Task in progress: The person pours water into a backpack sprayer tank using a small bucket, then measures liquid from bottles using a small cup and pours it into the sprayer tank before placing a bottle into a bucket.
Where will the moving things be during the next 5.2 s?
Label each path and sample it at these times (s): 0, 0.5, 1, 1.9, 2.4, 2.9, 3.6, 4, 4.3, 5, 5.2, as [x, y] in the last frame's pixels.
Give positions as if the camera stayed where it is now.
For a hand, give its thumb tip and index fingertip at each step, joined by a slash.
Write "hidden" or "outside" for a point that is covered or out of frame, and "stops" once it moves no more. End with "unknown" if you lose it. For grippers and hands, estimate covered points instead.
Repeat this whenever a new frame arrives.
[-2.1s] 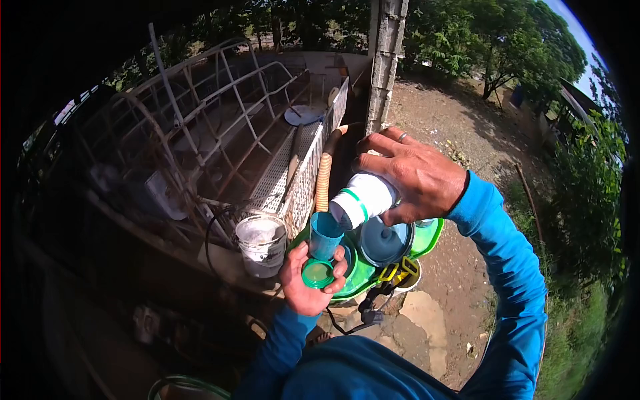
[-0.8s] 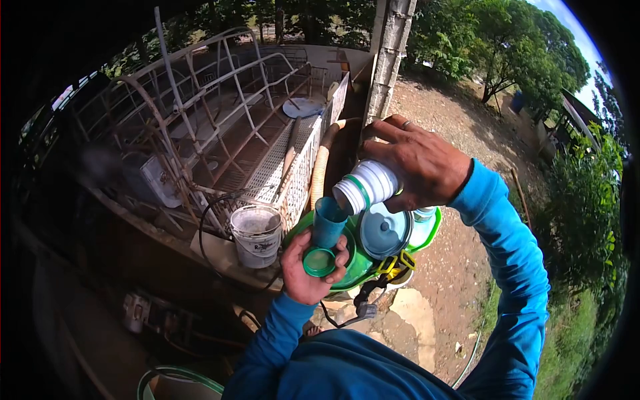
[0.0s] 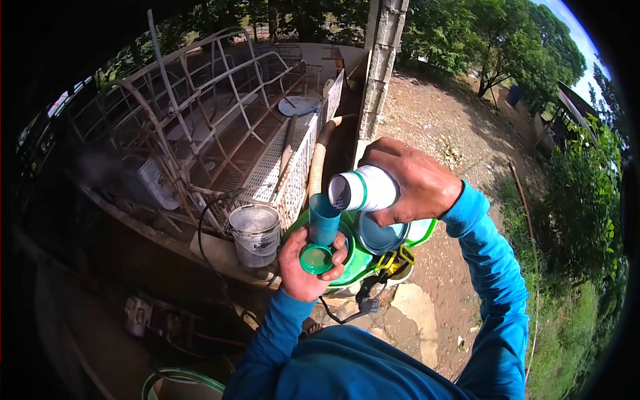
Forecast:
small white bottle with green stripe: [365, 189] [420, 228] [457, 300] [447, 316] [433, 315] [425, 331] [432, 336] [441, 333] [436, 333] [448, 308] [446, 305]
green bottle cap: [316, 259] [262, 265] [243, 241] [285, 245] [371, 289] [422, 312] [441, 323] [436, 321] [440, 320] [448, 295] [442, 298]
teal measuring cup: [324, 218] [284, 233] [301, 231] [333, 236] [400, 254] hidden hidden hidden hidden hidden hidden
left hand: [301, 227]/[334, 219] [253, 230]/[278, 225] [281, 234]/[281, 211] [326, 242]/[331, 218] [405, 260]/[384, 235] [445, 285]/[452, 294] [470, 315]/[462, 308] [457, 295]/[450, 291] [465, 292]/[464, 296] [462, 267]/[463, 272] [453, 271]/[453, 275]
right hand: [384, 215]/[372, 172] [415, 247]/[421, 202] [443, 304]/[456, 285] [434, 317]/[449, 300] [434, 325]/[443, 304] [442, 344]/[442, 329] [447, 346]/[445, 335] [455, 342]/[455, 331] [452, 340]/[450, 329] [459, 307]/[456, 302] [456, 305]/[452, 301]

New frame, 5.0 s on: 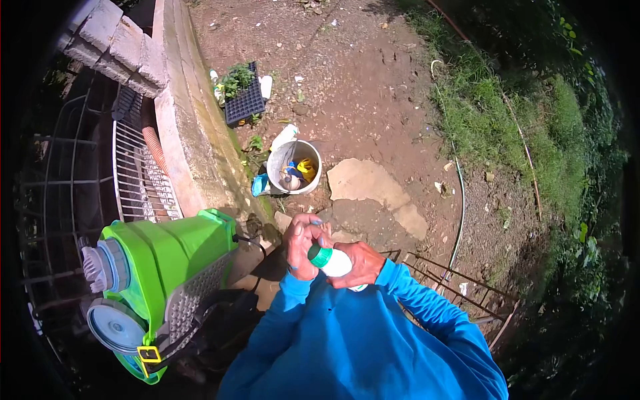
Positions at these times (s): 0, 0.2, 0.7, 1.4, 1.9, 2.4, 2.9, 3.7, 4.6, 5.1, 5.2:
small white bottle with green stripe: [336, 263] [344, 244] [353, 210] [300, 170] [294, 162] stops
green bottle cap: [319, 254] [332, 236] [341, 210] [292, 175] [295, 165] [289, 164] stops
large plastic bottle of beige liquid: [291, 182] [291, 182] [291, 182] [291, 182] [291, 182] [291, 182] [291, 182] [291, 179] [296, 159] [342, 149] [375, 142]
small dark bottle cap: hidden hidden hidden hidden hidden hidden hidden [287, 179] [294, 164] [351, 126] [359, 111]
left hand: [294, 226]/[315, 216] [312, 204]/[325, 198] [358, 195]/[347, 187] [296, 157]/[286, 164] [292, 154]/[286, 163] [292, 178]/[284, 174] [286, 178]/[286, 184] [290, 179]/[283, 181] [297, 162]/[292, 160] [362, 128]/[354, 118] [427, 102]/[402, 86]
right hand: [333, 284]/[335, 262] [343, 258]/[344, 242] [365, 213]/[356, 187] [325, 207]/[331, 202] [329, 192]/[334, 190] [330, 189]/[334, 188] [329, 189]/[333, 189] [326, 185]/[329, 184] [323, 188]/[327, 183] [369, 160]/[341, 121] [392, 171]/[369, 122]

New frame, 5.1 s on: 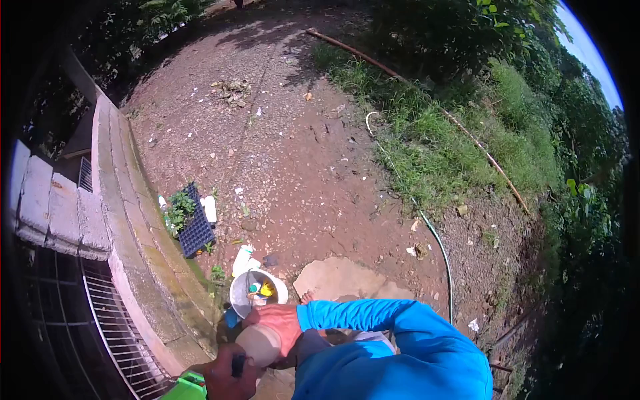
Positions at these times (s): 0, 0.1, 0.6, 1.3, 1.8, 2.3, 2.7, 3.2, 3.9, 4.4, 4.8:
large plastic bottle of beige liquid: [258, 345] [290, 360] [478, 364] outside outside outside outside outside outside outside outside
small dark bottle cap: [238, 364] [244, 337] [518, 307] [536, 361] [554, 388] outside outside outside outside outside outside
left hand: [249, 360]/[239, 351] [275, 379]/[252, 347] outside/[484, 382] outside outside outside outside unknown
right hand: [281, 361]/[243, 326] [299, 378]/[262, 335] [508, 319]/[474, 319] [514, 387]/[495, 363] outside outside outside outside outside outside outside

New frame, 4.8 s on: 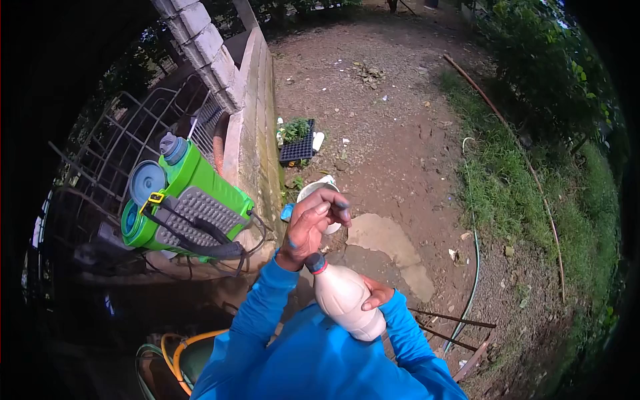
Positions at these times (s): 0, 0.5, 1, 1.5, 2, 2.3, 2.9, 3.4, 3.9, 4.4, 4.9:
large plastic bottle of beige liquid: [347, 300] [298, 309] [190, 291] [186, 292] [212, 289] [239, 301] [253, 301] [253, 297] [247, 303] [213, 292] [172, 273]
small dark bottle cap: [314, 262] [223, 290] [140, 275] [151, 271] [162, 267] [170, 271] [186, 279] [184, 278] [180, 287] [130, 270] hidden
left hand: [323, 209]/[342, 203] [221, 268]/[241, 291] [130, 260]/[143, 269] [122, 260]/[133, 275] [162, 256]/[170, 255] [185, 285]/[183, 278] [193, 281]/[192, 272] [192, 280]/[194, 273] [185, 288]/[186, 280] [125, 262]/[134, 271] [113, 221]/[113, 220]
right hand: [365, 307]/[332, 279] [305, 304]/[275, 299] [191, 300]/[188, 280] [185, 283]/[184, 288] [211, 296]/[207, 273] [234, 296]/[225, 294] [249, 298]/[243, 293] [249, 295]/[242, 290] [244, 303]/[237, 295] [212, 296]/[207, 283] [166, 274]/[176, 260]

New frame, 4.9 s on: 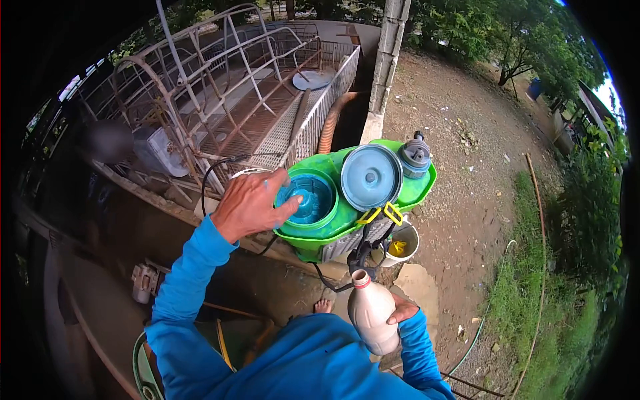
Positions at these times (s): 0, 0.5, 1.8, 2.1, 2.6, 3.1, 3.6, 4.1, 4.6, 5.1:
teal measuring cup: [301, 199] [307, 197] [267, 217] [281, 244] [291, 255] [296, 267] [301, 270] [305, 270] [307, 269] [310, 267]
large plastic bottle of beige liquid: [373, 314] [375, 311] [369, 262] [366, 270] [373, 282] [376, 286] [378, 286] [383, 285] stops
small dark bottle cap: hidden hidden [259, 244] [277, 265] [287, 276] [293, 285] [297, 288] [300, 287] [303, 286] [307, 285]
left hand: [298, 198]/[282, 187] [310, 209]/[291, 190] [237, 215]/[270, 227] [252, 236]/[286, 253] [265, 245]/[298, 265] [269, 256]/[304, 270] [274, 258]/[307, 271] [280, 256]/[311, 271] [283, 257]/[314, 273] [285, 257]/[316, 279]
right hand: [393, 324]/[359, 289] [397, 322]/[361, 285] [389, 262]/[353, 243] [383, 275]/[352, 256] [384, 284]/[359, 267] [385, 288]/[366, 273] [384, 289]/[369, 274] [386, 288]/[375, 275] [384, 286]/[375, 272] [390, 285]/[376, 269]

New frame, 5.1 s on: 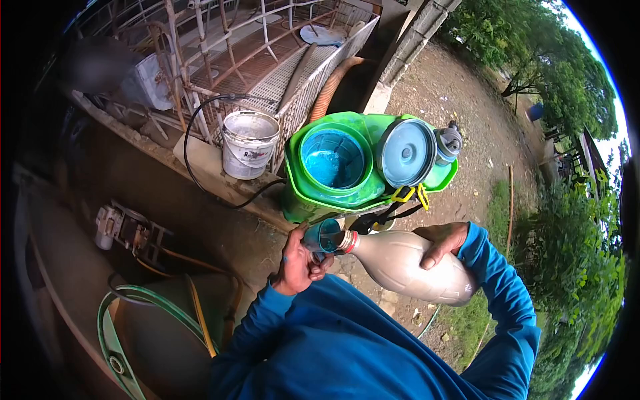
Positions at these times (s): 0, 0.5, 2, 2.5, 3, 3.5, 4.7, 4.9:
teal measuring cup: [322, 236] [323, 235] [335, 240] [337, 239] [339, 239] [340, 239] [286, 200] [293, 156]
large plastic bottle of beige liquid: [410, 266] [411, 266] [405, 274] [406, 272] [408, 271] [409, 270] [406, 280] [411, 285]
small dark bottle cap: [319, 257] [321, 256] [331, 260] [331, 259] [332, 258] [333, 258] [289, 226] [274, 182]
left hand: [298, 222]/[329, 251] [301, 221]/[329, 250] [313, 227]/[338, 255] [314, 225]/[344, 248] [316, 225]/[345, 251] [316, 224]/[346, 247] [264, 177]/[298, 209] [272, 131]/[287, 160]
right hand: [423, 271]/[396, 249] [424, 271]/[398, 247] [419, 280]/[392, 258] [417, 278]/[395, 256] [417, 275]/[399, 254] [419, 274]/[399, 255] [428, 286]/[393, 253] [429, 292]/[400, 260]

